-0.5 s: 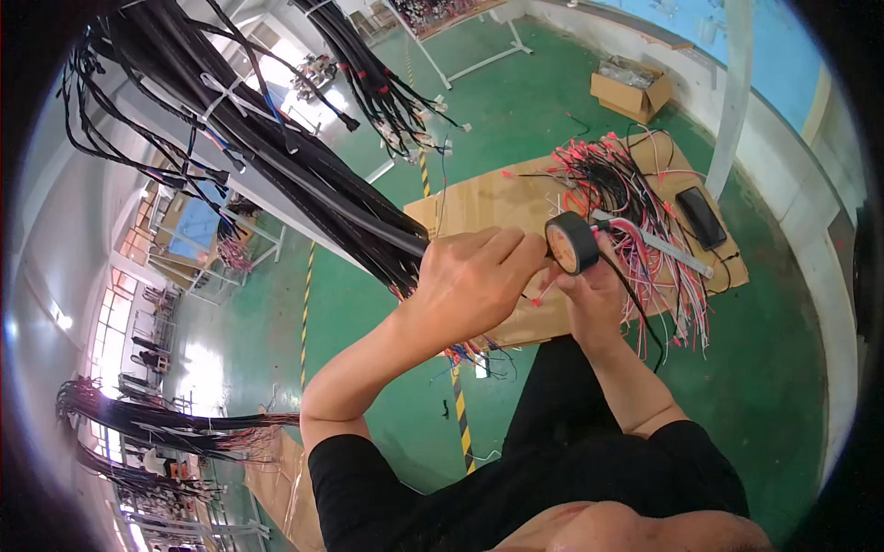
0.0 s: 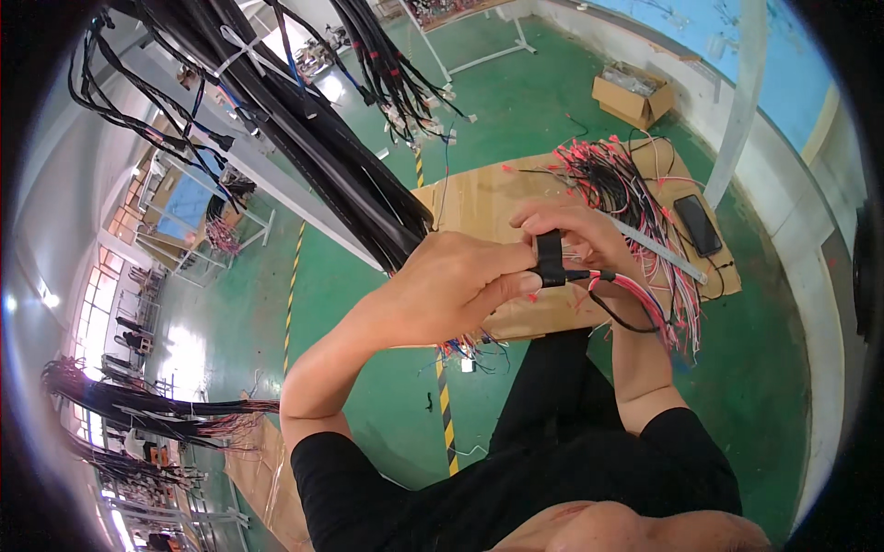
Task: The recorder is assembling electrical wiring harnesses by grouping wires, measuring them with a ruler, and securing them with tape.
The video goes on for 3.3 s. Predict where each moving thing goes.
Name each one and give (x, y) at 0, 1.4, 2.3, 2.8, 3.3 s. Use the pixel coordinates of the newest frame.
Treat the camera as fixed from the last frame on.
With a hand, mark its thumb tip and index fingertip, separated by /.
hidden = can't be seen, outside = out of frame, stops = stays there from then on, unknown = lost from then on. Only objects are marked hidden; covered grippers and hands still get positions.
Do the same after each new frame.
black tape roll: (550, 255) (573, 286) (591, 304) (577, 245) (573, 268)
black-sleeved wire harness with colored ends: (532, 277) (545, 251) (552, 264) (553, 283) (558, 261)
left hand: (527, 285)/(520, 274) (529, 259)/(524, 249) (530, 267)/(527, 257) (533, 292)/(530, 279) (581, 297)/(543, 253)
right hand: (560, 288)/(532, 229) (562, 324)/(551, 268) (591, 330)/(567, 274) (571, 261)/(579, 213) (545, 286)/(573, 243)

